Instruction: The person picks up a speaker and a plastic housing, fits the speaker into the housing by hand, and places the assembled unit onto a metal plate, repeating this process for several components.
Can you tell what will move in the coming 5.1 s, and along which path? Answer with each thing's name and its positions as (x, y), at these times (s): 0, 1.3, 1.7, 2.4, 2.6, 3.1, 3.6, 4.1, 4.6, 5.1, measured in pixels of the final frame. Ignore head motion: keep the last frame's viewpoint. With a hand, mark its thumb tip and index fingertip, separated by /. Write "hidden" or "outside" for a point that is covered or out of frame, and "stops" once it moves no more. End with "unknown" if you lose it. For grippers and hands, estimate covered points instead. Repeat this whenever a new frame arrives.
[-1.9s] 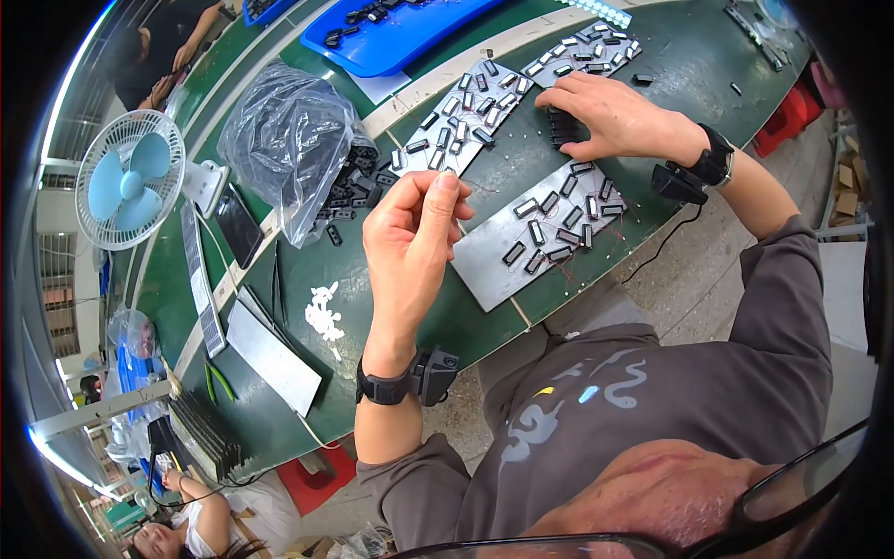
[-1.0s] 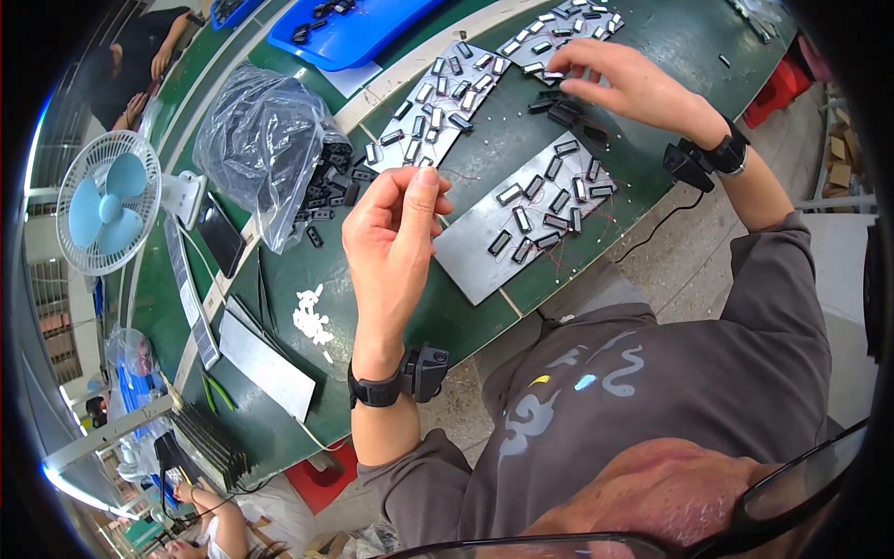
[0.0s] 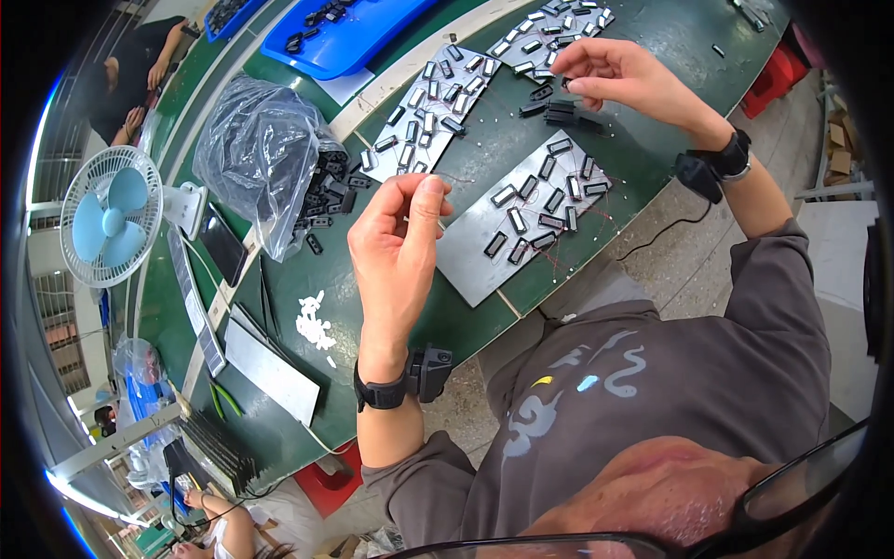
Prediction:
small rectangular black-framed speaker: (567, 84) (491, 187) (503, 191) (625, 87) (638, 86) (644, 86) (596, 79) (530, 112) (514, 148) (505, 150)
black plastic housing: (591, 124) (591, 124) (591, 124) (591, 124) (595, 127) (589, 99) (569, 106) (505, 143) (500, 151) (496, 151)
left hand: (437, 183)/(442, 189) (471, 189)/(477, 196) (484, 193)/(488, 204) (557, 160)/(547, 162) (581, 125)/(575, 124) (581, 113)/(573, 104) (560, 111)/(547, 88) (512, 157)/(500, 139) (499, 170)/(490, 144) (497, 172)/(484, 147)
right hand: (576, 89)/(556, 71) (510, 179)/(512, 189) (518, 174)/(523, 188) (649, 89)/(640, 96) (661, 95)/(648, 96) (665, 95)/(650, 94) (626, 88)/(604, 81) (559, 106)/(547, 113) (525, 146)/(527, 151) (523, 155)/(522, 157)

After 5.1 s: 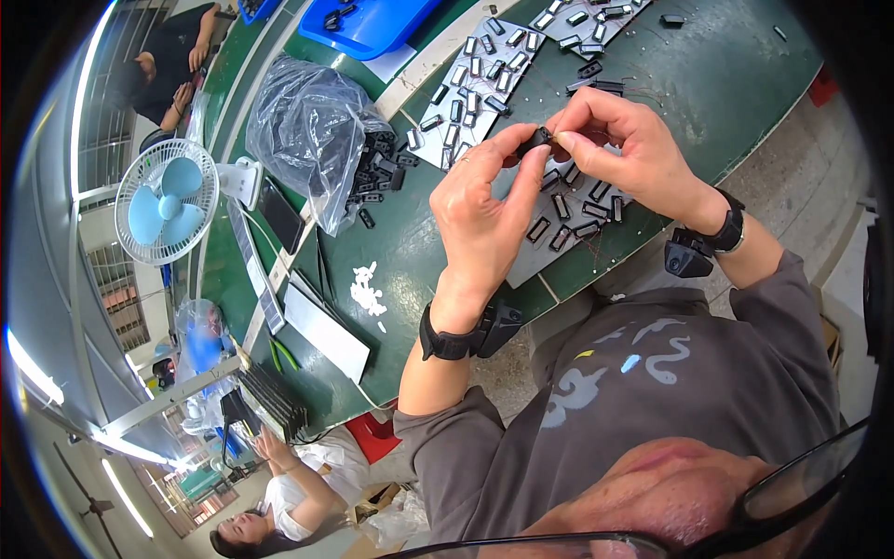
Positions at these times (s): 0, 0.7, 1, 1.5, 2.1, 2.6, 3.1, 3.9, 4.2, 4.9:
small rectangular black-framed speaker: (548, 137) (549, 138) (549, 138) (548, 140) (546, 143) (550, 152) (553, 161) (626, 103) (613, 105) hidden
black plastic housing: (538, 138) (539, 141) (539, 141) (541, 141) (541, 144) (547, 152) (553, 161) (626, 103) (613, 105) hidden
left hand: (540, 159)/(526, 133) (542, 158)/(529, 134) (542, 158)/(529, 134) (542, 158)/(529, 134) (543, 160)/(532, 138) (540, 171)/(537, 146) (550, 185)/(533, 179) (575, 181)/(563, 175) stops
right hand: (566, 143)/(566, 145) (562, 140)/(562, 143) (562, 140)/(562, 143) (562, 143)/(562, 150) (561, 150)/(562, 152) (556, 158)/(557, 160) (572, 173)/(567, 159) (646, 115)/(651, 102) (633, 117)/(644, 104) (617, 97)/(615, 67)

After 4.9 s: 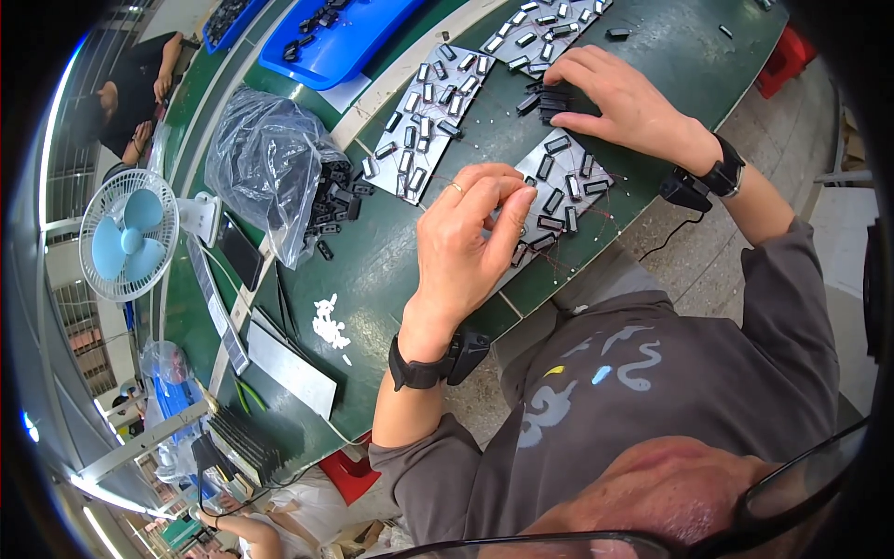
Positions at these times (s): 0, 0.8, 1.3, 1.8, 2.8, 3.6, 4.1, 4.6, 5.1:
black speaker housing unit with wires: hidden hidden hidden hidden hidden (565, 98) (569, 98) (575, 86) (560, 137)
row of black assembled speaker units: (553, 102) (552, 100) (554, 100) (561, 102) (566, 102) (576, 106) stops
right hand: (567, 112)/(564, 83) (579, 119)/(574, 103) (583, 113)/(584, 100) (592, 116)/(592, 102) (589, 119)/(547, 52) (586, 125)/(549, 50) (584, 106)/(555, 44) (588, 91)/(561, 33) (581, 144)/(545, 57)

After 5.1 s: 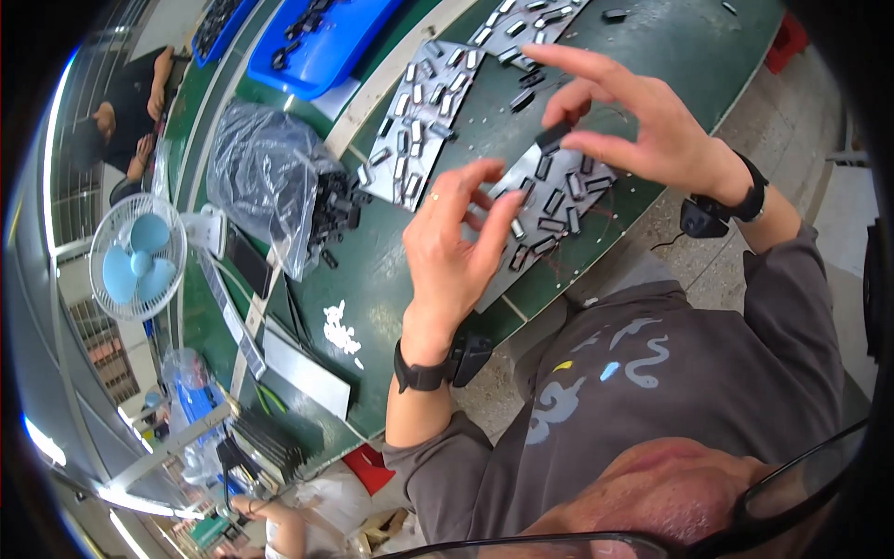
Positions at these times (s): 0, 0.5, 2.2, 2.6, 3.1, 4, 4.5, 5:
black speaker housing unit with wires: (553, 136) (520, 173) (520, 146) (521, 158) (512, 179) (519, 181) (529, 194) (530, 188)
small thin black speaker with wires: hidden hidden (515, 174) (480, 172) hidden hidden hidden (478, 175)
left hand: (510, 196)/(498, 182) (519, 198)/(500, 171) (503, 186)/(492, 156) (479, 178)/(467, 161) (514, 194)/(504, 173) (511, 195)/(504, 171) (522, 204)/(523, 180) (525, 203)/(517, 187)
right hand: (577, 141)/(529, 52) (547, 184)/(495, 94) (541, 145)/(506, 111) (545, 143)/(510, 105) (537, 185)/(508, 159) (544, 183)/(528, 174) (554, 185)/(537, 181) (552, 193)/(536, 173)

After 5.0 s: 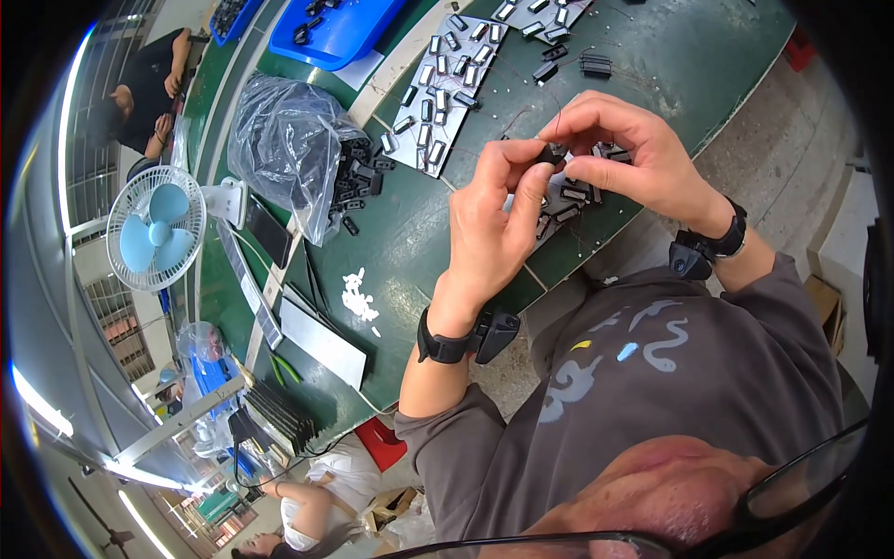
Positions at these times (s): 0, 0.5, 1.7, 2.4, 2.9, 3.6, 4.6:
black speaker housing unit with wires: (552, 155) (565, 157) (567, 152) (570, 153) (572, 157) (601, 147) (629, 42)
left hand: (547, 170)/(539, 155) (561, 176)/(543, 165) (546, 173)/(545, 166) (562, 190)/(572, 176) (565, 200)/(581, 184) (589, 199)/(553, 163) (535, 163)/(535, 142)
right hand: (574, 159)/(558, 139) (585, 167)/(568, 146) (569, 157)/(565, 134) (568, 159)/(565, 138) (566, 163)/(565, 143) (617, 160)/(595, 133) (637, 51)/(634, 41)

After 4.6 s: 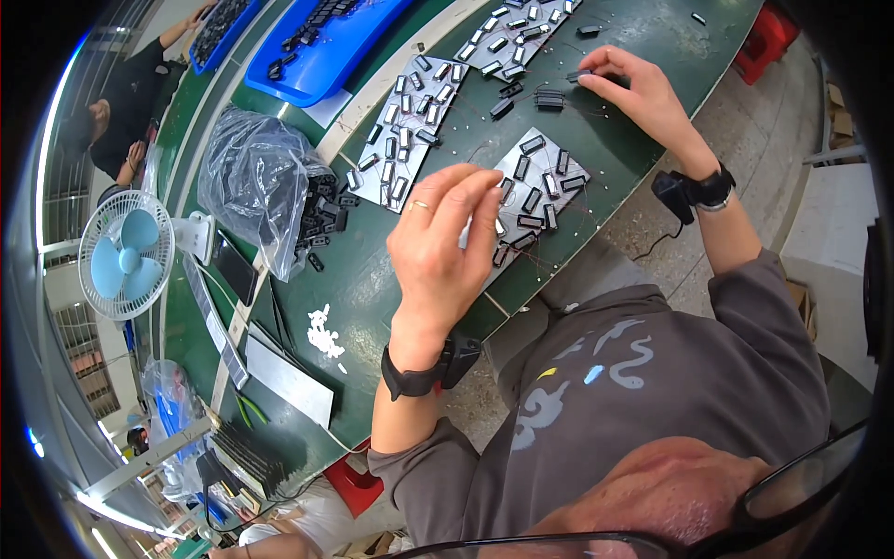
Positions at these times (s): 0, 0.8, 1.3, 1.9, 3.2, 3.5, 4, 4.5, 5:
small thin black speaker with wires: (455, 182) (455, 182) (459, 180) (457, 178) (451, 183) (458, 165) (479, 173) (490, 183) (498, 185)
left hand: (492, 194)/(492, 174) (443, 187)/(437, 181) (448, 196)/(439, 182) (447, 198)/(439, 189) (450, 197)/(442, 187) (452, 186)/(451, 170) (475, 200)/(474, 174) (486, 186)/(496, 185) (495, 192)/(498, 190)
right hand: (587, 83)/(585, 75) (602, 58)/(591, 40) (574, 95)/(557, 76) (578, 97)/(559, 80) (601, 113)/(580, 83) (517, 155)/(483, 131) (513, 173)/(508, 173) (515, 178)/(516, 173) (523, 187)/(529, 189)

